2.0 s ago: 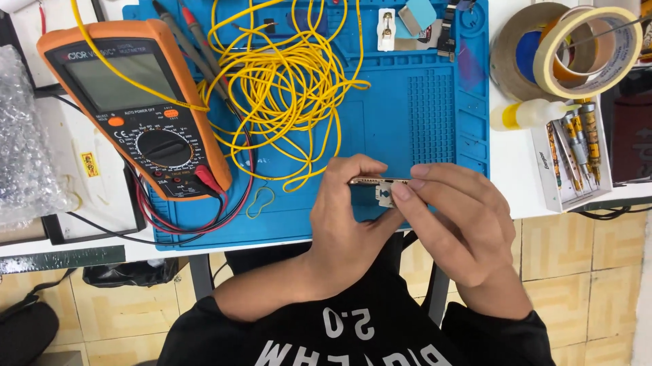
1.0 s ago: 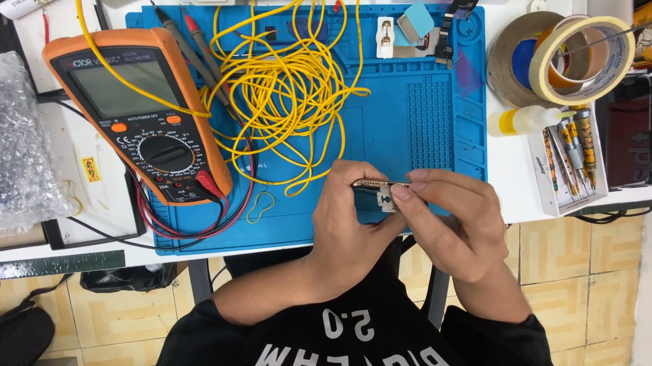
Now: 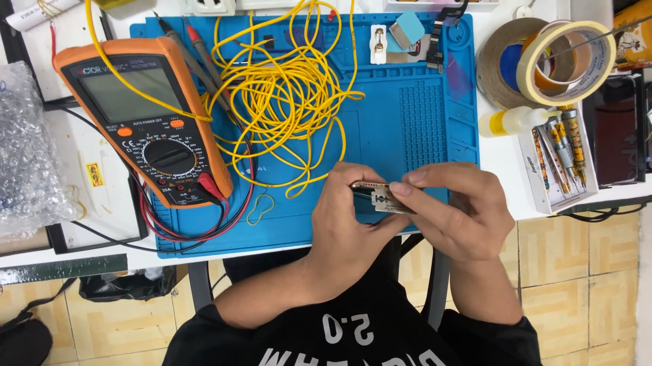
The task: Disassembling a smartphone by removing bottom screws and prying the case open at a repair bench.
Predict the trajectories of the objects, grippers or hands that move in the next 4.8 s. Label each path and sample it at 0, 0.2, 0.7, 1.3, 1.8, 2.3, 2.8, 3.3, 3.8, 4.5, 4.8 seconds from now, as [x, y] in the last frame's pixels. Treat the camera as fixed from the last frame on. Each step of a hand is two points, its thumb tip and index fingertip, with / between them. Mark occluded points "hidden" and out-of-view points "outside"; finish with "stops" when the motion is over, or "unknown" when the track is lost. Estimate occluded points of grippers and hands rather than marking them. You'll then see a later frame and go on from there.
gold smartphone: [375, 186] [379, 186] [379, 187] [386, 213] [389, 218] [383, 221] stops
double-edge razor blade: [388, 199] [393, 199] [384, 199] [392, 230] [390, 231] hidden hidden hidden hidden hidden hidden
left hand: [411, 205]/[375, 179] [413, 206]/[378, 180] [406, 207]/[373, 180] [375, 232]/[379, 213] [376, 228]/[384, 219] [390, 233]/[377, 212] [408, 232]/[344, 235] [405, 241]/[353, 238] [394, 243]/[364, 248] [392, 250]/[362, 251] [393, 241]/[367, 245]
right hand: [396, 197]/[401, 184] [402, 187]/[411, 192] [391, 194]/[398, 192] [397, 224]/[400, 217] [400, 231]/[401, 222] [398, 231]/[402, 225] [400, 227]/[407, 224] [396, 240]/[400, 236] [398, 248]/[404, 242] [395, 253]/[395, 247] [396, 245]/[401, 243]

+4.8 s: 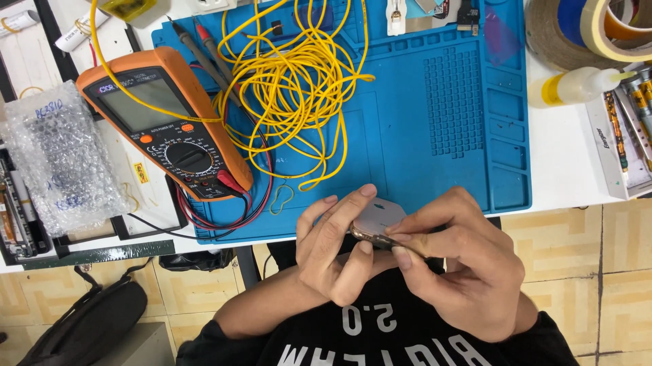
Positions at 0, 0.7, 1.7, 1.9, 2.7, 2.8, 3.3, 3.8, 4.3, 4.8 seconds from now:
gold smartphone: [381, 224] [383, 222] [384, 223] [385, 222] [397, 223] [390, 223] [383, 214] [387, 216] [389, 227] [388, 229]
left hand: [393, 245]/[364, 248] [413, 239]/[365, 238] [414, 241]/[362, 236] [411, 240]/[366, 236] [424, 244]/[364, 224] [419, 245]/[361, 221] [417, 224]/[357, 213] [421, 227]/[361, 215] [420, 243]/[351, 244] [414, 246]/[360, 244]
right hand: [397, 248]/[402, 247] [400, 240]/[408, 244] [398, 241]/[407, 245] [400, 240]/[407, 242] [406, 235]/[407, 230] [405, 236]/[401, 231] [397, 230]/[393, 227] [393, 228]/[401, 227] [395, 243]/[400, 242] [394, 246]/[404, 249]

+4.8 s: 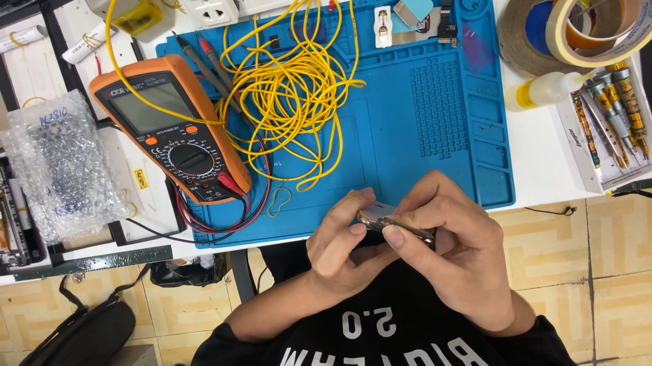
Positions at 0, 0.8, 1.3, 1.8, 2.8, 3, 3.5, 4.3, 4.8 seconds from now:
gold smartphone: [383, 219] [383, 215] [389, 220] [394, 221] [388, 225] [391, 227] [385, 226] [385, 230] [398, 233]
left hand: [408, 236]/[357, 231] [399, 212]/[367, 227] [394, 216]/[361, 234] [413, 220]/[371, 228] [424, 235]/[367, 230] [409, 219]/[367, 232] [402, 231]/[363, 236] [382, 226]/[395, 274] [387, 233]/[387, 275]
right hand: [389, 233]/[398, 235] [389, 226]/[400, 231] [389, 225]/[397, 229] [408, 232]/[405, 225] [419, 244]/[410, 231] [411, 249]/[397, 235] [406, 247]/[396, 238] [404, 257]/[395, 252] [405, 263]/[392, 253]

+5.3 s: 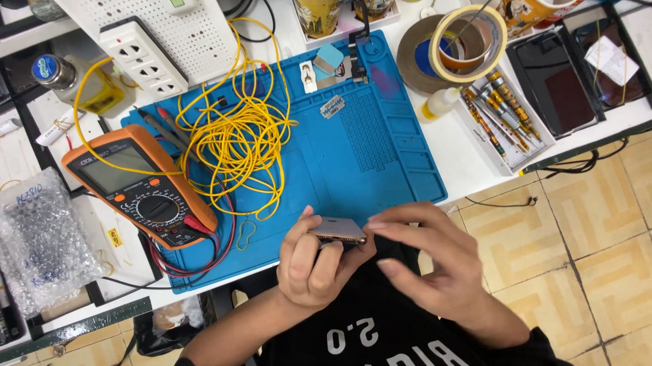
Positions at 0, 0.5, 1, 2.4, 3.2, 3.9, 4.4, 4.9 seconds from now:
gold smartphone: [338, 231] [337, 234] [336, 238] [324, 231] [338, 226] [344, 220] [343, 213] [342, 211]
thin purple plastic pry pick: [385, 81] hidden hidden hidden [354, 225] hidden hidden hidden
left hand: [369, 233]/[335, 248] [367, 230]/[332, 244] [367, 231]/[333, 241] [343, 232]/[325, 270] [376, 227]/[339, 239] [365, 214]/[352, 209] [362, 205]/[357, 201] [360, 204]/[355, 193]
right hand: [388, 254]/[385, 224] [388, 92]/[377, 70] [391, 94]/[386, 86] [345, 238]/[331, 232] [375, 230]/[363, 229] [378, 225]/[380, 228] [377, 220]/[379, 219] [373, 218]/[375, 214]

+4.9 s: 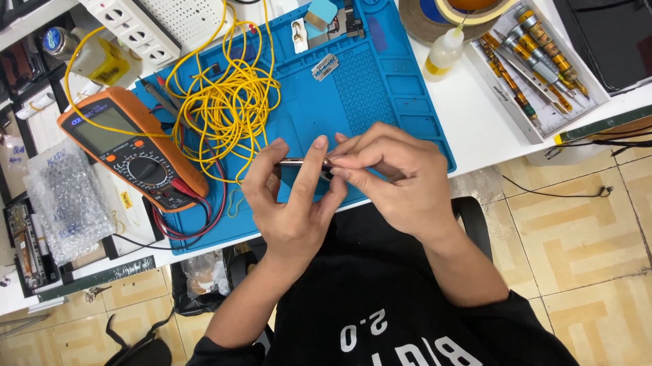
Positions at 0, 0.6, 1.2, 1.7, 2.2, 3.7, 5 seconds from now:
gold smartphone: [304, 164] [303, 168] [305, 169] [304, 167] [294, 181] [306, 182] [306, 188]
thin purple plastic pry pick: hidden [330, 165] [332, 163] [328, 160] [333, 177] [346, 181] hidden
small squeeze bottle of yellow liquid: [443, 54] [443, 54] [443, 54] [443, 54] [451, 55] [439, 192] [485, 76]
left hand: [333, 160]/[319, 144] [336, 166]/[302, 140] [338, 166]/[308, 141] [337, 165]/[300, 139] [330, 171]/[283, 153] [332, 178]/[298, 178] [334, 182]/[310, 176]
right hand: [335, 171]/[336, 165] [333, 165]/[335, 157] [336, 160]/[334, 163] [332, 163]/[333, 163] [425, 60]/[471, 41] [416, 210]/[427, 159] [341, 185]/[336, 183]

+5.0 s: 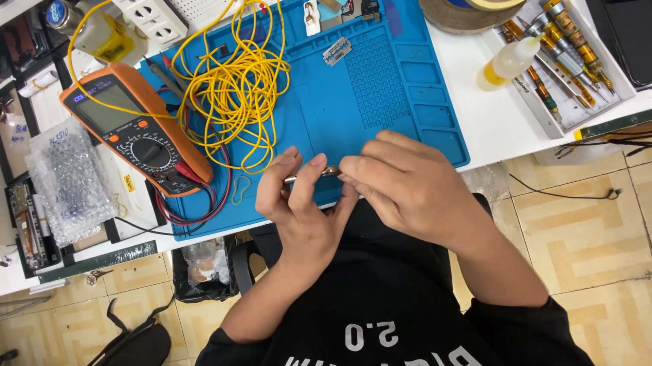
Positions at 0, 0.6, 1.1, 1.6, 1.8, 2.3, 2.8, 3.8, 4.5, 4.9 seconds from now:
gold smartphone: [314, 175] [316, 170] [314, 166] [315, 167] [314, 166] [316, 166] [317, 166] [319, 161] [307, 167] [308, 177]
left hand: [343, 170]/[319, 162] [341, 164]/[317, 154] [343, 163]/[313, 147] [344, 162]/[313, 147] [346, 162]/[313, 144] [351, 162]/[315, 143] [352, 164]/[316, 149] [328, 177]/[308, 148] [345, 171]/[316, 167] [346, 175]/[320, 180]
right hand: [351, 172]/[346, 170] [346, 166]/[342, 171] [345, 164]/[343, 157] [345, 163]/[342, 165] [345, 164]/[342, 166] [351, 171]/[350, 175] [352, 175]/[352, 178] [357, 182]/[357, 182] [362, 182]/[370, 182] [357, 176]/[356, 154]

